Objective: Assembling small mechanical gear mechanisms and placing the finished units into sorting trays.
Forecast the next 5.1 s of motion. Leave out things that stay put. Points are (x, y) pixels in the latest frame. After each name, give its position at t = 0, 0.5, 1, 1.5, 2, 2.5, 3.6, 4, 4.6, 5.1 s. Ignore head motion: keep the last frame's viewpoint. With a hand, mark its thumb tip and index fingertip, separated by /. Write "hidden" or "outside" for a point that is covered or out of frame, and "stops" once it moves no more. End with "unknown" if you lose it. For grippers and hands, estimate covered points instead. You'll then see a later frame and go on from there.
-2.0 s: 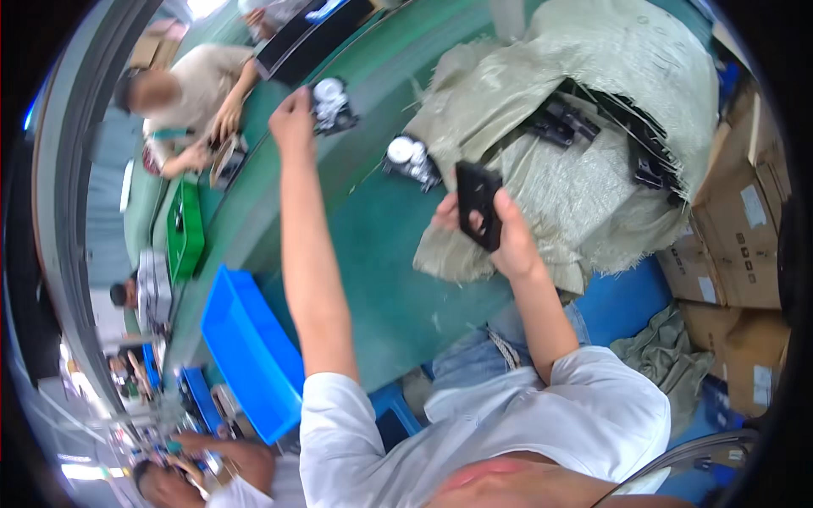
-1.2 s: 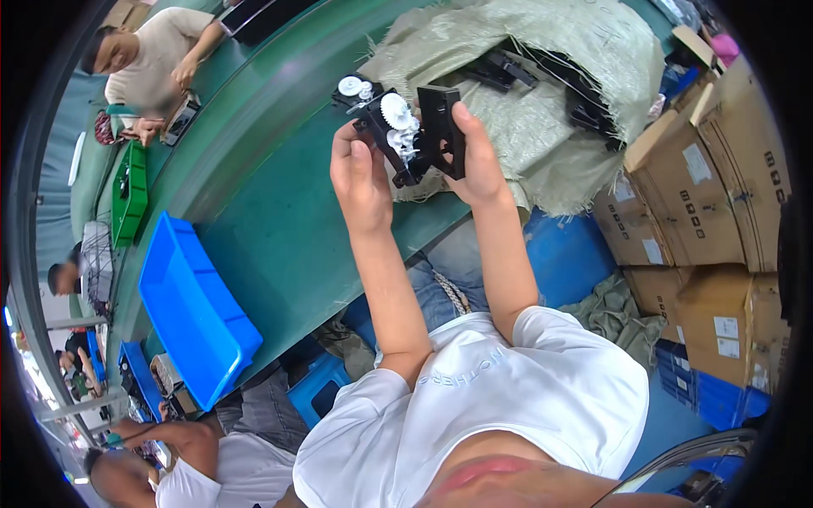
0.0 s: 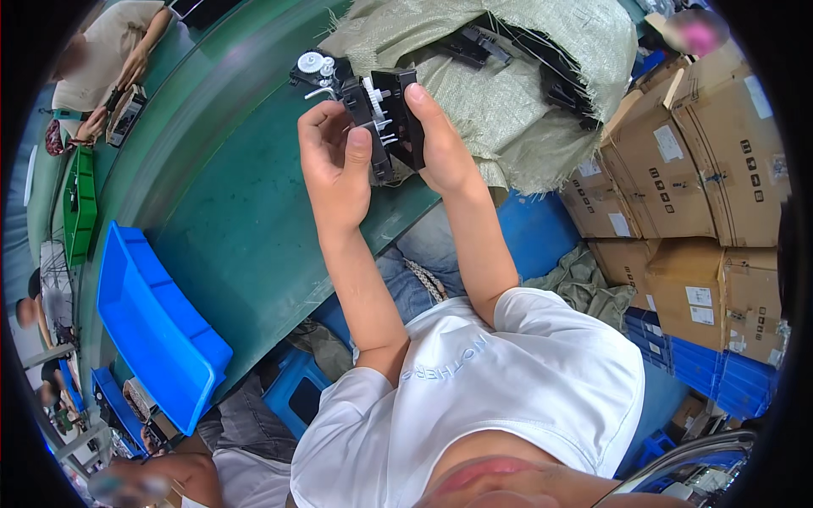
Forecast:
black gearbox base with white gears: (368, 127) (378, 123) (379, 120) (381, 120) (383, 107) (177, 287) (132, 302) (134, 288) (132, 285) (130, 296)
black plastic gearbox cover: (404, 118) (405, 113) (404, 111) (403, 115) (400, 105) (189, 283) (133, 298) (135, 283) (134, 283) (133, 296)
left hand: (368, 126)/(341, 106) (381, 120)/(354, 102) (380, 119)/(357, 107) (383, 123)/(363, 110) (408, 141)/(353, 98) (199, 298)/(158, 284) (177, 309)/(180, 321) (138, 287)/(133, 292) (123, 282)/(119, 289) (469, 214)/(480, 205)
right hand: (407, 90)/(379, 96) (421, 85)/(377, 94) (424, 80)/(378, 96) (419, 84)/(374, 102) (431, 89)/(389, 75) (382, 130)/(341, 127) unknown

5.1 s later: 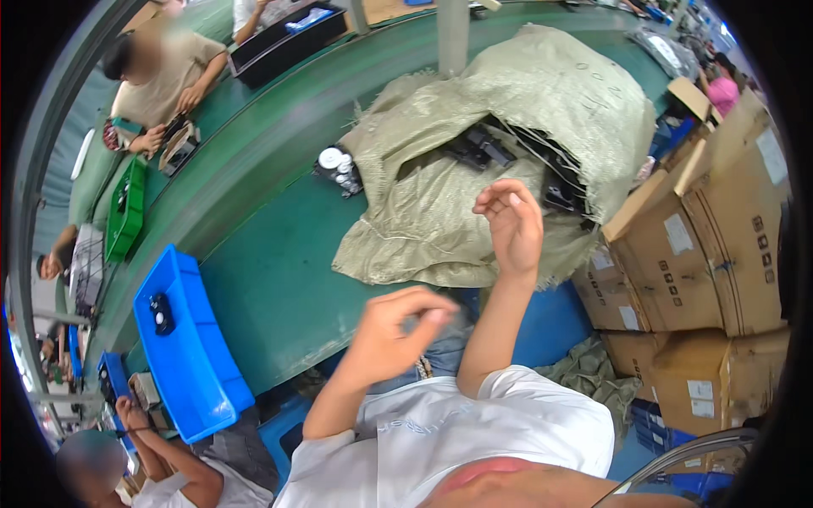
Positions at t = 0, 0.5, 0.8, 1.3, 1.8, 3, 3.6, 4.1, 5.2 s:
black plastic gearbox cover: hidden (486, 149) (472, 140) (500, 171) (398, 212) (389, 215) (388, 213) (392, 204) (407, 197)
black plastic gearbox cover: hidden (467, 153) (480, 166) (501, 190) (400, 236) (408, 215) (405, 218) (408, 211) (414, 222)
left hand: (435, 321)/(446, 313) (532, 290)/(538, 286) (489, 239)/(497, 237) (459, 206)/(459, 182) (421, 264)/(377, 182) (409, 261)/(379, 206) (408, 254)/(375, 202) (401, 248)/(384, 202) (363, 225)/(347, 186)
right hand: (507, 204)/(491, 186) (496, 168)/(511, 148) (471, 157)/(490, 130) (486, 185)/(504, 161) (398, 221)/(395, 181) (424, 196)/(389, 173) (408, 204)/(391, 181) (409, 205)/(400, 174) (431, 196)/(423, 164)

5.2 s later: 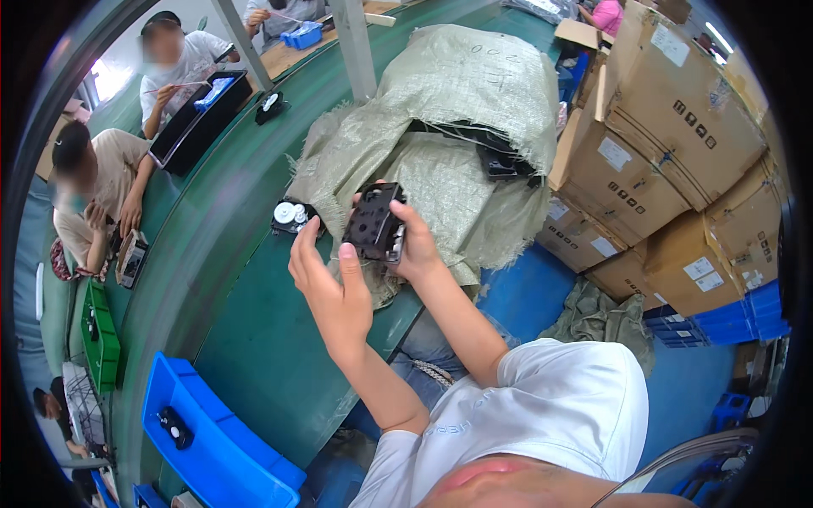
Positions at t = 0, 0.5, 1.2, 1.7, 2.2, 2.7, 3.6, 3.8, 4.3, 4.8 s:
black plastic gearbox cover: (372, 218) (384, 207) (407, 216) (375, 196) (335, 232) (298, 306) (297, 287) (293, 293) stops
black plastic gearbox cover: (387, 239) (387, 241) (401, 248) (384, 237) (366, 266) (355, 312) (354, 324) (351, 330) (347, 333) (341, 333)
black gearbox base with white gears: (269, 107) (269, 107) (242, 140) (237, 135) (291, 332) (257, 368) (279, 360) stops
left hand: (346, 255)/(318, 224) (269, 145)/(275, 145) (245, 139)/(252, 137) (198, 155)/(195, 162) (236, 326)/(239, 309) (235, 370)/(228, 350) (233, 349)/(244, 331) (235, 339)/(251, 327) (234, 336)/(252, 326) (236, 331)/(253, 322)
right hand: (395, 208)/(375, 185) (417, 197)/(376, 193) (431, 205)/(405, 192) (398, 193)/(390, 196) (365, 217)/(349, 221) (330, 300)/(317, 296) (331, 292)/(304, 275) (328, 301)/(300, 278) (328, 307)/(299, 283) (327, 310)/(299, 285)

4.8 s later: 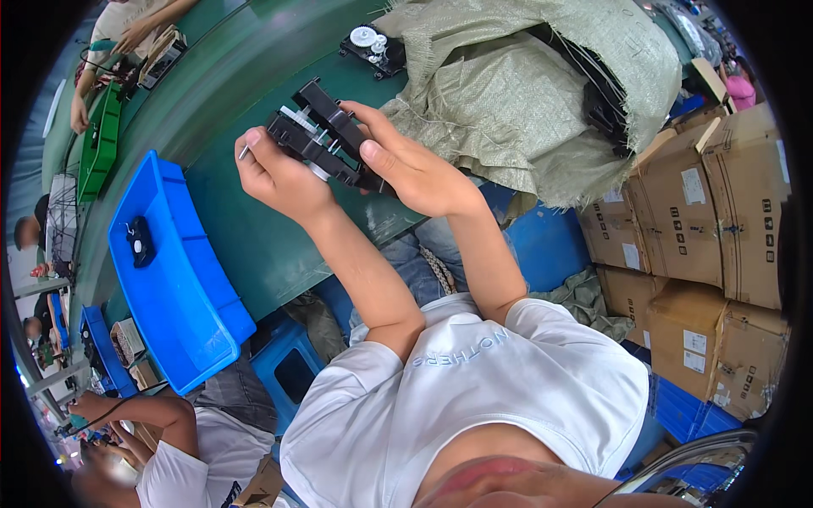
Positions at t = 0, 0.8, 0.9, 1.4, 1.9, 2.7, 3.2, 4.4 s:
black plastic gearbox cover: (333, 117) (350, 117) (350, 117) (344, 111) (326, 107) (253, 199) (130, 235) (149, 216)
black plastic gearbox cover: (371, 178) (382, 173) (382, 172) (374, 163) (384, 158) (384, 174) (386, 165) (388, 158)
black gearbox base with white gears: (311, 146) (329, 134) (329, 134) (324, 122) (308, 111) (232, 210) (122, 242) (147, 218)
left hand: (248, 133)/(272, 130) (273, 116)/(293, 118) (275, 115)/(294, 118) (286, 113)/(306, 97) (354, 117)/(326, 70) (287, 215)/(180, 167) (141, 246)/(107, 241) (157, 227)/(145, 234)
right hand: (369, 143)/(346, 108) (379, 142)/(360, 105) (379, 141)/(361, 106) (375, 143)/(362, 98) (369, 156)/(354, 95) (388, 150)/(356, 106) (383, 147)/(350, 111) (389, 145)/(357, 133)

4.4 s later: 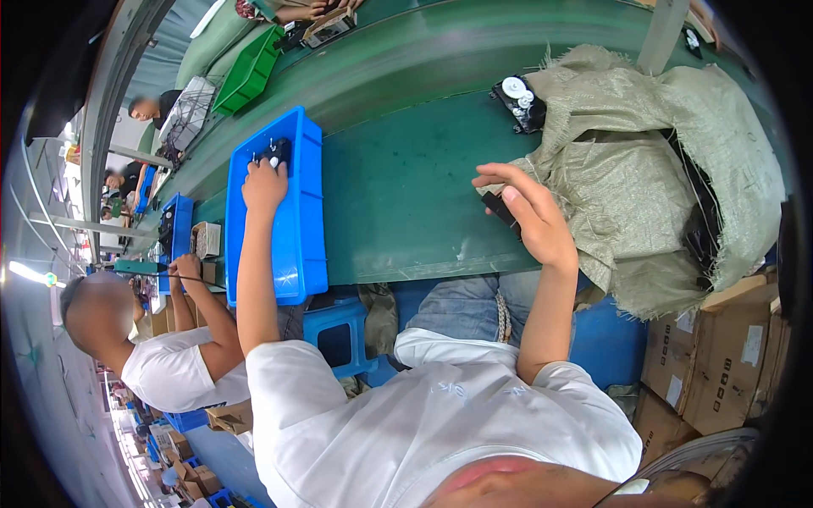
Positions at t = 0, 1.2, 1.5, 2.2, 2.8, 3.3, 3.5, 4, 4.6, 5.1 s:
black plastic gearbox cover: (500, 207) (570, 196) (557, 190) (552, 188) (547, 165) (552, 168) (571, 171) (582, 190) (579, 183) (569, 166)
black gearbox base with white gears: hidden hidden hidden (595, 1) (595, 1) (595, 1) (595, 1) (595, 1) outside (573, 67)
left hand: (282, 167)/(268, 167) (560, 208)/(561, 194) (537, 208)/(535, 201) (533, 209)/(538, 196) (537, 190)/(538, 182) (509, 167)/(515, 144) (463, 58)/(470, 54) outside/(490, 5) outside/(487, 8) (449, 61)/(465, 51)
right hand: (505, 196)/(483, 174) (611, 184)/(594, 150) (595, 176)/(581, 147) (589, 174)/(573, 146) (588, 170)/(562, 134) (581, 168)/(559, 131) (601, 175)/(579, 132) (612, 191)/(587, 150) (611, 187)/(581, 144) (595, 169)/(580, 128)

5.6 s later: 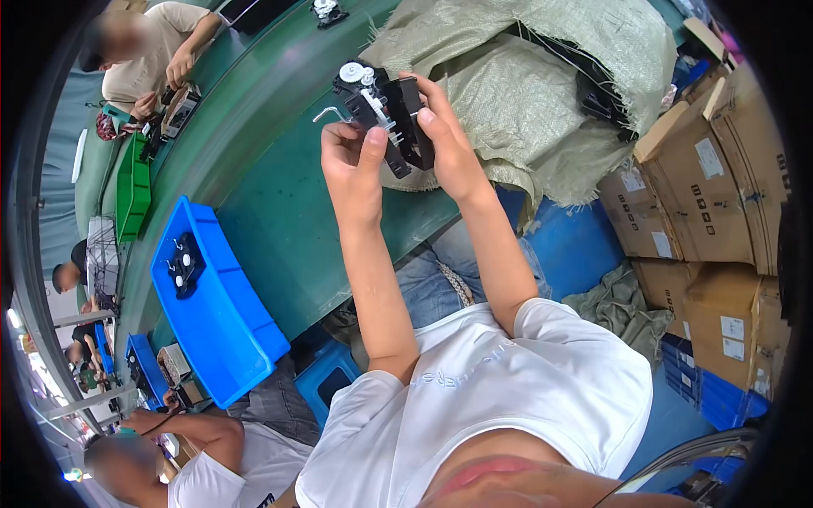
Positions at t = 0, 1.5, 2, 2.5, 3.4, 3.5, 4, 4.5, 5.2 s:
black plastic gearbox cover: (412, 122) (295, 184) (180, 234) (184, 237) (184, 242) stops
black gearbox base with white gears: (377, 127) (274, 192) (176, 235) (180, 239) (180, 243) stops
black gearbox base with white gears: (328, 11) (328, 11) (328, 11) (328, 11) (211, 114) (212, 112) (209, 93) (362, 46) (389, 102)
black plastic gearbox cover: hidden hidden hidden hidden hidden hidden (592, 100) (562, 76) (550, 54)
black plastic gearbox cover: hidden hidden hidden hidden hidden hidden hidden (548, 74) (505, 100)
left hand: (369, 129)/(356, 138) (318, 201)/(284, 177) (196, 240)/(183, 231) (208, 257)/(199, 239) (190, 106)/(198, 98) (185, 109)/(194, 99) (198, 88)/(208, 78) (317, 60)/(336, 25) (352, 116)/(346, 98)
right hand: (424, 114)/(402, 78) (414, 130)/(359, 111) (404, 122)/(367, 113) (403, 129)/(372, 122) (522, 109)/(502, 92) (543, 98)/(532, 81) (585, 107)/(598, 94) (558, 96)/(572, 81) (552, 72)/(554, 56)

